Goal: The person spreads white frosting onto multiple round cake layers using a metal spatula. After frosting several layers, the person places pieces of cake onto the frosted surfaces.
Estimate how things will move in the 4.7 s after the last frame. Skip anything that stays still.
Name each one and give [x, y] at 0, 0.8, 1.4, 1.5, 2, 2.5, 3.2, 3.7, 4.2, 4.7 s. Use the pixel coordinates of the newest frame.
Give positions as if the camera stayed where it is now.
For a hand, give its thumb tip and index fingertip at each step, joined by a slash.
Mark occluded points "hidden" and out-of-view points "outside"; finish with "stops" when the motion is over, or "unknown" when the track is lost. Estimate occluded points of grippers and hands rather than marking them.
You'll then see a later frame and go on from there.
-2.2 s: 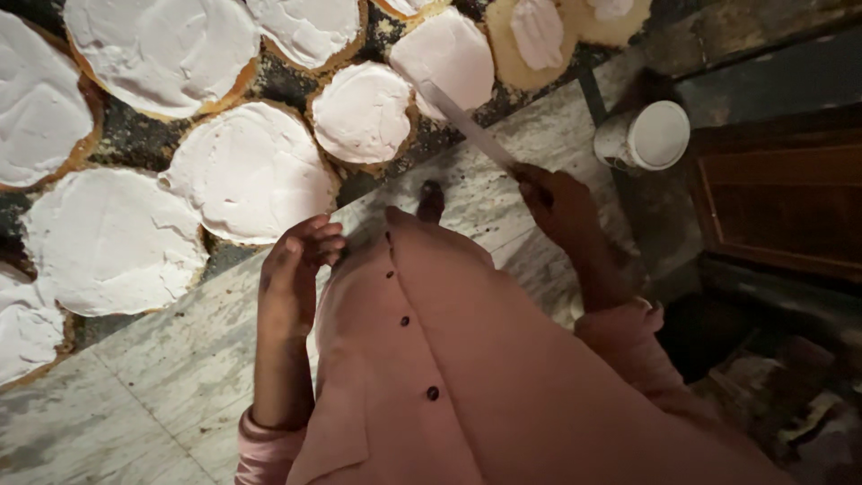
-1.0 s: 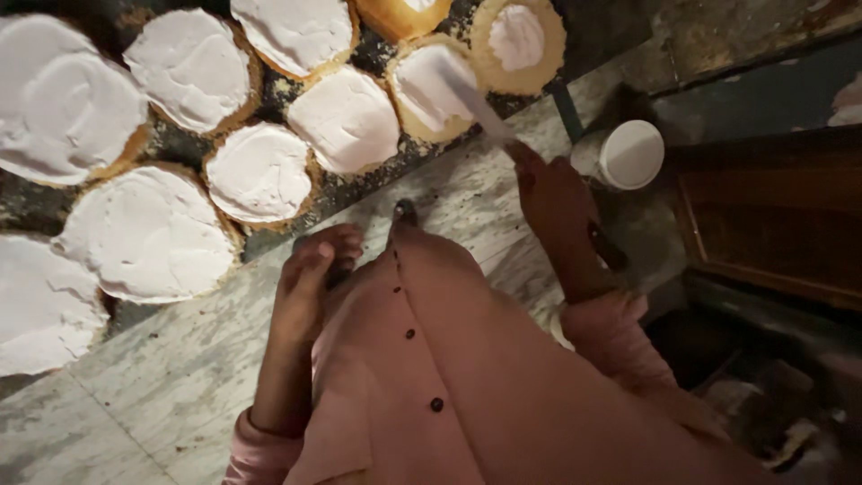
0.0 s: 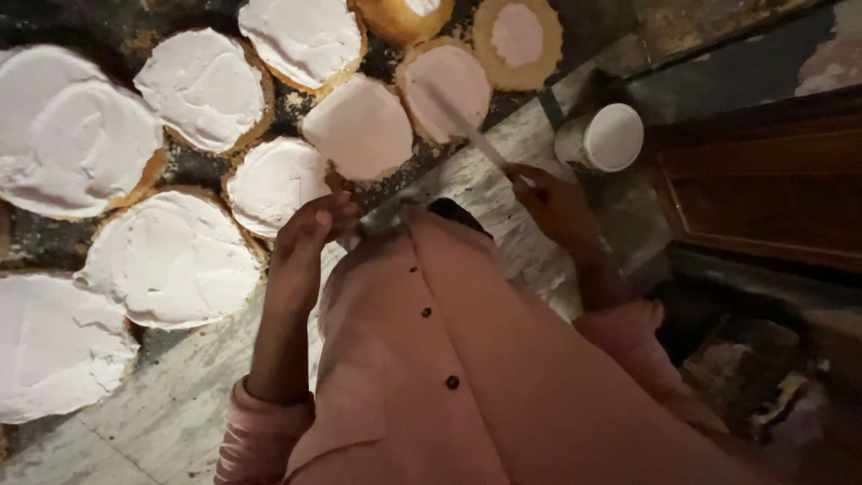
metal spatula with dark handle: [494, 156] [470, 149] [492, 171] [497, 161] [478, 170] [486, 175] [530, 106] [529, 112] [509, 120] [556, 98]
right hand: [519, 182]/[514, 162] [499, 172]/[491, 150] [524, 191]/[518, 171] [518, 181]/[513, 163] [512, 193]/[505, 173] [526, 188]/[517, 170] [555, 137]/[550, 122] [540, 146]/[541, 130] [532, 144]/[526, 124] [565, 133]/[564, 112]

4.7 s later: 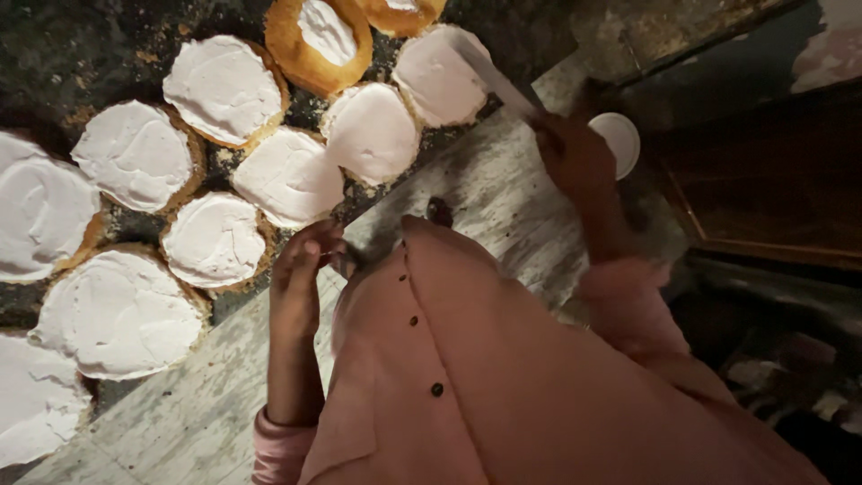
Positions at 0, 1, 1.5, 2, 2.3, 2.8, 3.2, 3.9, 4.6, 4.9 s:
metal spatula with dark handle: [524, 108] [486, 152] [521, 151] [480, 143] [533, 91] [487, 35] [485, 15] [456, 23] [491, 43] [506, 47]
left hand: [312, 246]/[325, 225] [314, 245]/[329, 227] [309, 247]/[324, 228] [312, 246]/[326, 229] [307, 244]/[323, 228] [295, 236]/[311, 218] stops
right hand: [537, 142]/[534, 121] [514, 177]/[506, 157] [536, 186]/[533, 166] [514, 169]/[506, 150] [545, 127]/[551, 115] [502, 55]/[500, 37] [496, 51]/[491, 28] [482, 50]/[475, 32] [508, 77]/[510, 56] [529, 70]/[530, 57]

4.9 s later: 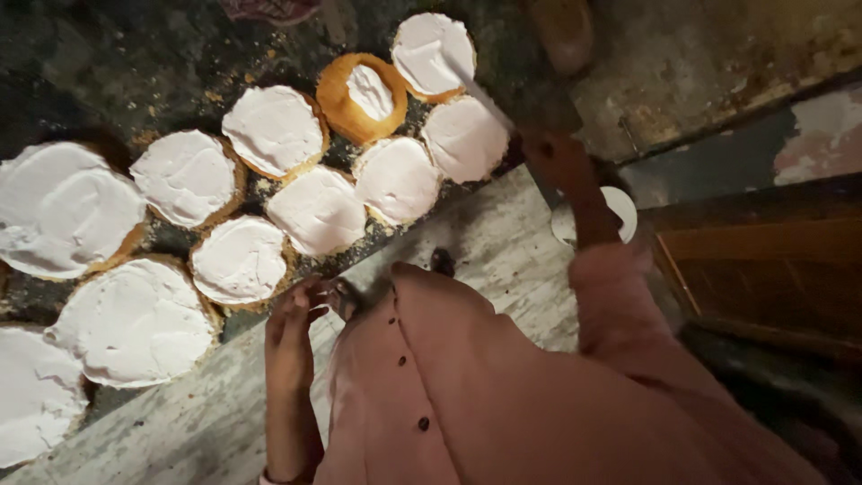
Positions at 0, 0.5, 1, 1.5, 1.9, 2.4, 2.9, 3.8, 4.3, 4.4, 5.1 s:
metal spatula with dark handle: [504, 120] [499, 118] [473, 113] [437, 133] [426, 119] [445, 107] [432, 110] [420, 113] [415, 150] [437, 139] [416, 148]
right hand: [525, 142]/[526, 130] [513, 153]/[516, 141] [492, 145]/[488, 124] [454, 149]/[450, 135] [449, 146]/[437, 127] [461, 136]/[456, 120] [451, 138]/[444, 119] [438, 136]/[432, 119] [446, 167]/[440, 149] [461, 164]/[453, 144] [456, 174]/[446, 154]

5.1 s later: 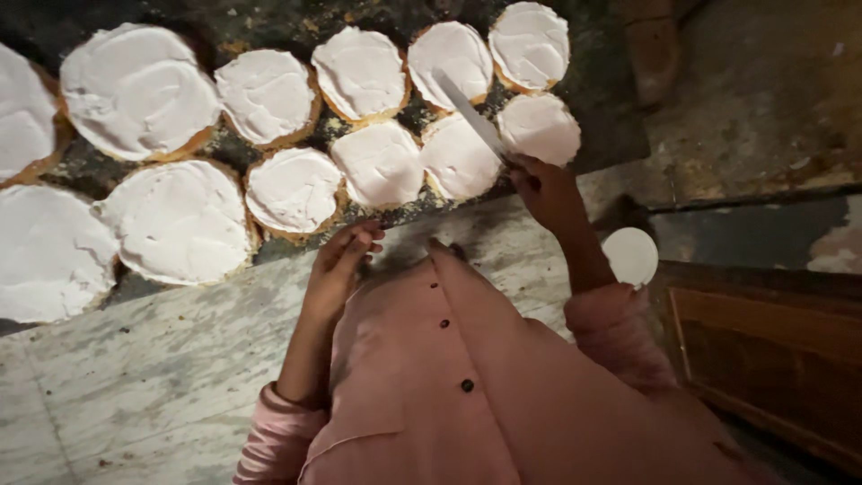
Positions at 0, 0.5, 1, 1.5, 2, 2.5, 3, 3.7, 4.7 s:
metal spatula with dark handle: [494, 141] [452, 126] [468, 131] [462, 139] [430, 152] [448, 139] [420, 145] [304, 264] [370, 273]
left hand: [362, 238]/[375, 227] [357, 242]/[369, 229] [350, 246]/[361, 233] [349, 246]/[359, 233] [350, 247]/[360, 236] [345, 249]/[357, 235] [353, 249]/[363, 233] [246, 222]/[336, 145] [116, 263]/[171, 151]
right hand: [523, 177]/[520, 157] [469, 157]/[465, 134] [486, 155]/[483, 134] [486, 167]/[478, 145] [464, 172]/[459, 151] [482, 163]/[477, 143] [454, 162]/[448, 142] [403, 261]/[376, 236] [457, 259]/[439, 246]

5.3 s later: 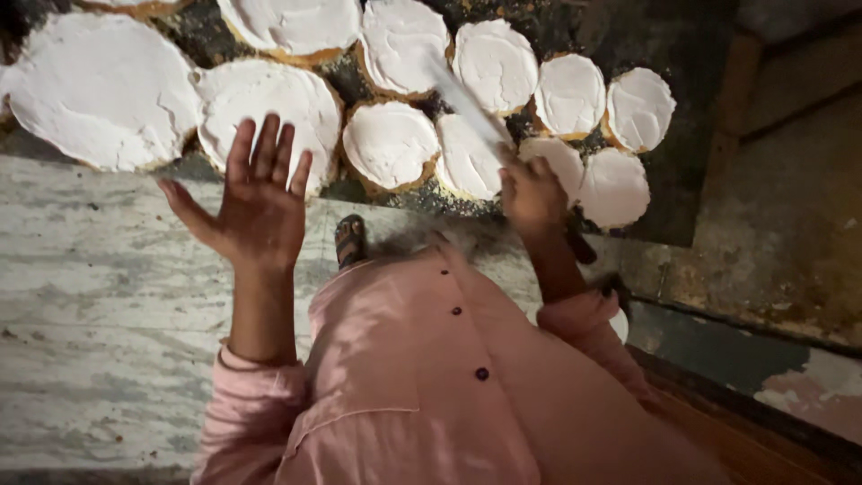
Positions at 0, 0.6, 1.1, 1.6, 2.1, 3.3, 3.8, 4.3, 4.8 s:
metal spatula with dark handle: [497, 143] [712, 185] [674, 196] [685, 164] [594, 206] hidden hidden hidden hidden
left hand: [165, 188]/[253, 126] [381, 217]/[394, 201] [400, 254]/[404, 239] [402, 283]/[396, 272] [317, 340]/[293, 332] outside outside outside outside
right hand: [501, 178]/[500, 148] [682, 220]/[701, 195] [659, 223]/[662, 211] [686, 189]/[693, 181] [423, 257]/[416, 249] outside outside [195, 275]/[202, 260] [163, 239]/[183, 207]

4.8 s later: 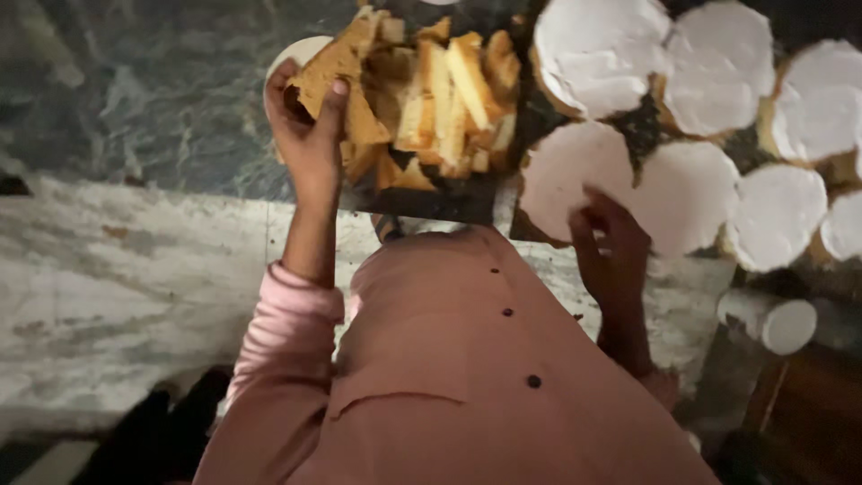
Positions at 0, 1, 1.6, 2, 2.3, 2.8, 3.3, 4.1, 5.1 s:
large flat brown cake slab: [337, 81] [305, 139] [305, 139] [305, 139] [305, 139] [305, 139] [316, 128] [359, 137] [488, 156]
short brown cake strip: hidden [559, 154] [592, 164] [580, 176] stops
long brown cake strip: hidden [570, 209] [552, 230] [510, 203] [506, 186] [533, 176] [560, 189] stops
small brown cake chunk: hidden hidden hidden hidden hidden hidden hidden [320, 105] [585, 216]
left hand: [337, 95]/[301, 73] [543, 153]/[534, 144] [563, 168]/[564, 107] [536, 225]/[534, 195] [520, 199]/[519, 165] [515, 192]/[522, 180] [361, 158]/[340, 135] [346, 115]/[326, 81] [595, 230]/[585, 198]
right hand: [576, 217]/[592, 188] [619, 215]/[608, 199] [593, 263]/[593, 225] [564, 218]/[561, 185] [553, 188]/[577, 172] [556, 184]/[555, 164] [641, 248]/[646, 239] [624, 259]/[631, 247] [673, 190]/[676, 186]

